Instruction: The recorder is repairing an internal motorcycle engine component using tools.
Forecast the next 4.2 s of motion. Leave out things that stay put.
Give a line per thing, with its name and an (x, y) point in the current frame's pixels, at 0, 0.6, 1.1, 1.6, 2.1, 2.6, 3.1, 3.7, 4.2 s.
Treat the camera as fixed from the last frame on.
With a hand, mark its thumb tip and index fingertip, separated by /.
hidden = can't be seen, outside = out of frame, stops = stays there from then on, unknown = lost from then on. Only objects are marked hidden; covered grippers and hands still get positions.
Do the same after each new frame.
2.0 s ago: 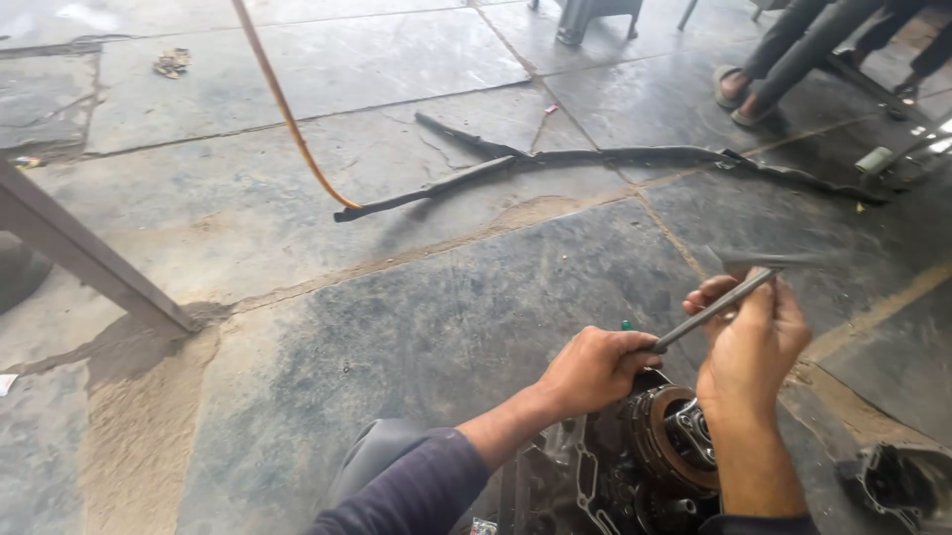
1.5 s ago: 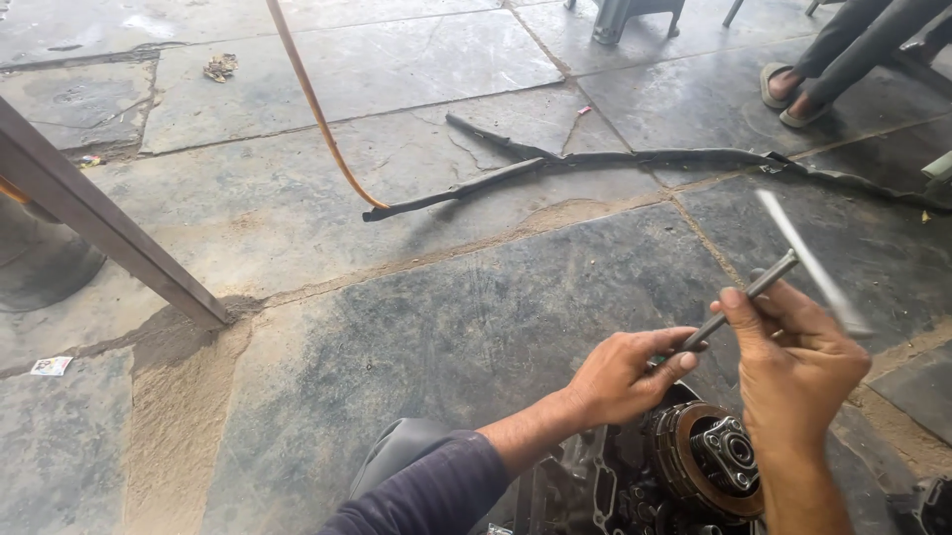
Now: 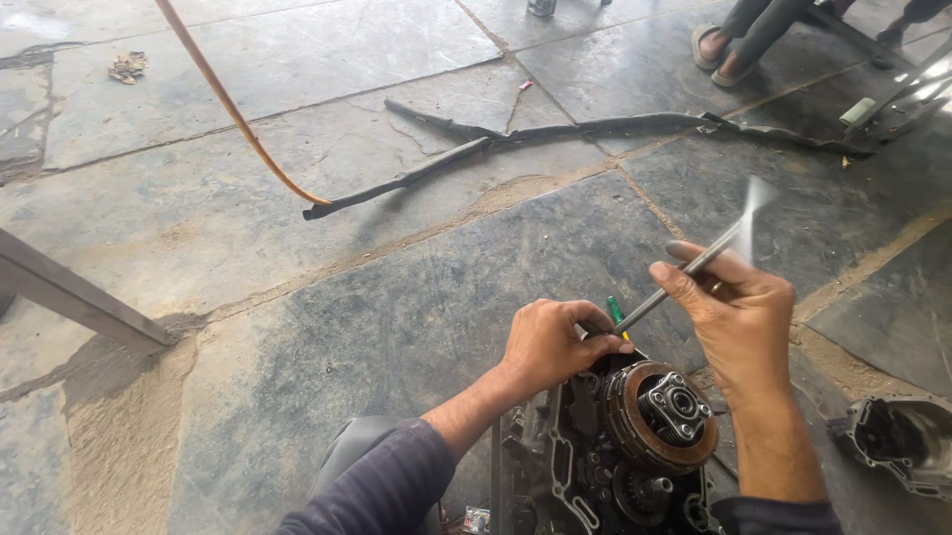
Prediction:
metal T-handle socket wrench: (687, 270) (665, 265) (678, 269) (688, 254) (775, 276) outside outside outside (779, 507)
left hand: (626, 345)/(607, 332) (628, 345)/(609, 313) (568, 360)/(591, 355) (571, 361)/(585, 357) (590, 352)/(599, 350) (609, 440)/(621, 424) outside/(607, 523) (579, 527)/(603, 516) outside/(593, 524)
right hand: (660, 273)/(672, 247) (665, 271)/(667, 245) (680, 269)/(673, 238) (681, 249)/(680, 228) (772, 257)/(787, 226) outside outside outside outside/(793, 498)

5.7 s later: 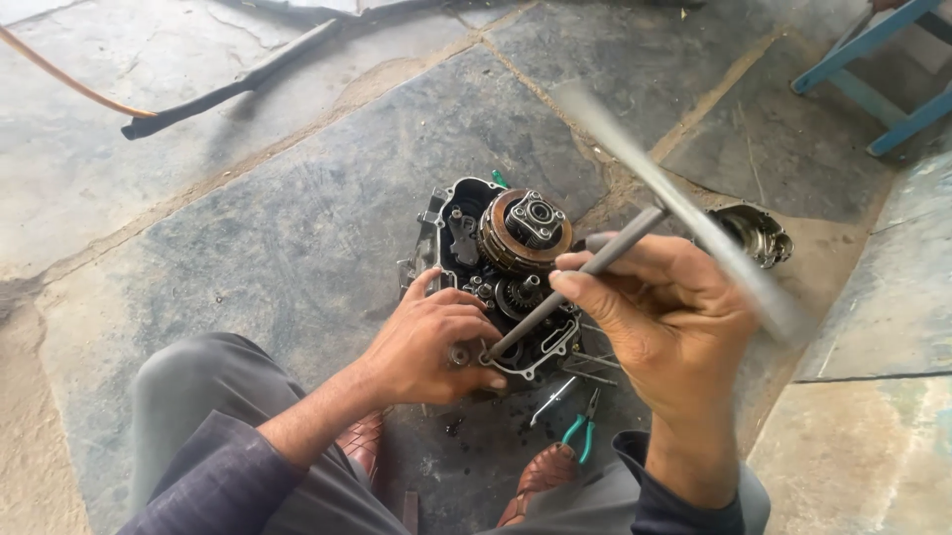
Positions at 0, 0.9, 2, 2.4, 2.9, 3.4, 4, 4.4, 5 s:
metal T-handle socket wrench: (592, 267) (584, 259) (617, 284) (612, 278) (616, 267) (617, 280) (607, 276) (624, 291) (598, 294)
left hand: (497, 385)/(495, 343) (505, 360)/(522, 338) (511, 391)/(515, 361) (509, 388)/(513, 359) (504, 389)/(512, 360) (505, 389)/(511, 361) (508, 389)/(517, 361) (505, 391)/(513, 360) (501, 388)/(507, 362)
right hand: (568, 277)/(590, 238) (581, 258)/(555, 216) (685, 200)/(649, 253) (679, 205)/(644, 238) (683, 196)/(627, 241) (700, 198)/(642, 259) (638, 190)/(641, 215) (625, 196)/(643, 234) (665, 210)/(624, 260)

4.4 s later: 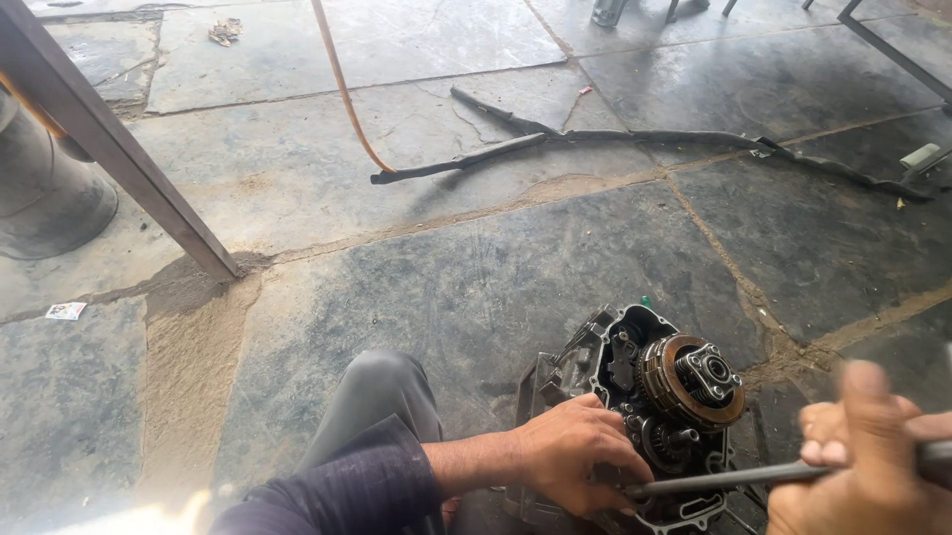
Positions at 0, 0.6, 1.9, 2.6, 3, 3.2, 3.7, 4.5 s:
metal T-handle socket wrench: (811, 470) (781, 462) (760, 459) (741, 448) (736, 447) (736, 456) stops
right hand: (847, 374)/(859, 420) (913, 412)/(841, 443) outside/(834, 466) outside/(807, 426) (872, 404)/(800, 412) outside/(805, 445) (928, 456)/(816, 445) (896, 409)/(795, 452)

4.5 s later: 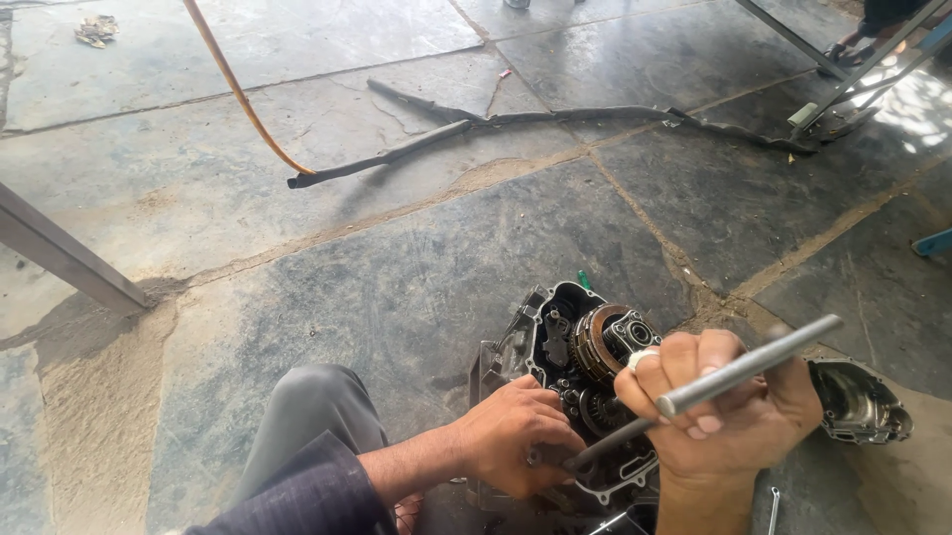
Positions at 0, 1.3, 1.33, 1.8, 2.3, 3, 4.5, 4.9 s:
metal T-handle socket wrench: (669, 412) (686, 412) (685, 411) (652, 386) (656, 415) (665, 395) (687, 396) (692, 399)
left hand: (567, 482)/(579, 459) (565, 489)/(583, 462) (565, 489)/(585, 461) (573, 478)/(591, 471) (589, 485)/(605, 442) (587, 464)/(597, 431) (609, 448)/(608, 390) (601, 446)/(605, 433)
right hand: (793, 347)/(713, 399) (857, 357)/(759, 358) (853, 361)/(763, 363) (735, 361)/(688, 340) (788, 384)/(739, 380) (686, 382)/(732, 343) (795, 384)/(715, 361) (738, 372)/(746, 366)

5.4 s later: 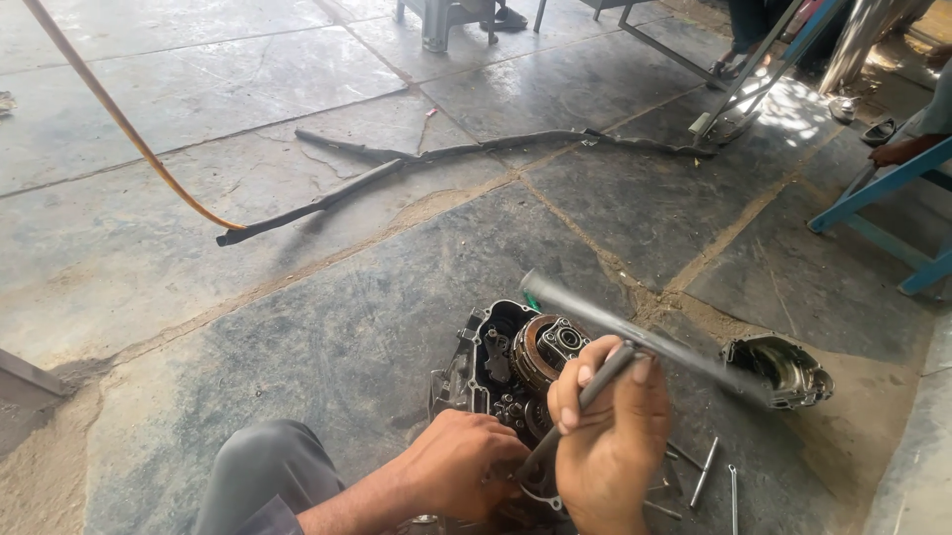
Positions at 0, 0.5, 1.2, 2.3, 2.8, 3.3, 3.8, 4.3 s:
metal T-handle socket wrench: (586, 398) (593, 396) (614, 404) (641, 385) (638, 405) (644, 415) (629, 404) (640, 408)
left hand: (509, 496)/(526, 469) (514, 498)/(526, 467) (535, 493)/(534, 460) (560, 494)/(561, 463) (551, 497)/(556, 467) (550, 495)/(556, 474) (555, 498)/(567, 473) (560, 485)/(580, 466)
right hand: (650, 365)/(607, 352) (636, 367)/(597, 361) (688, 365)/(617, 370) (703, 374)/(655, 352) (653, 378)/(672, 370) (649, 412)/(635, 369) (636, 409)/(623, 369) (628, 404)/(621, 370)

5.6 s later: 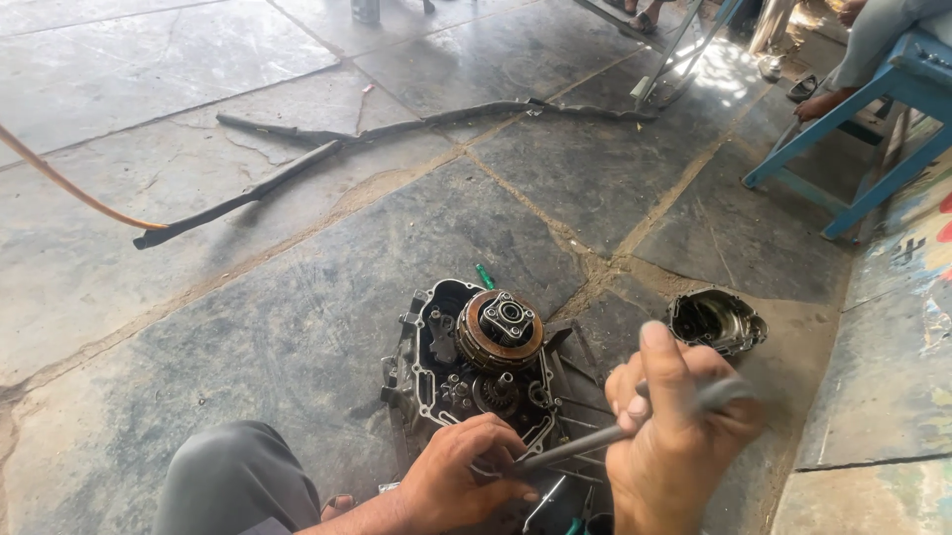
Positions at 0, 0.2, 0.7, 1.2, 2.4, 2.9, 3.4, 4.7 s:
metal T-handle socket wrench: (625, 428) (612, 398) (616, 409) (609, 404) (598, 406) (615, 417) (599, 394) (601, 411)
left hand: (530, 494)/(521, 450) (521, 479)/(527, 454) (528, 492)/(523, 453) (519, 484)/(526, 454) (514, 479)/(531, 456) (526, 495)/(523, 458) (524, 494)/(534, 454) (518, 487)/(530, 459)
right hand: (653, 339)/(647, 360) (648, 343)/(635, 360) (674, 367)/(627, 397) (694, 364)/(633, 386) (704, 384)/(616, 374) (641, 338)/(645, 392) (713, 351)/(616, 369) (680, 361)/(645, 412)

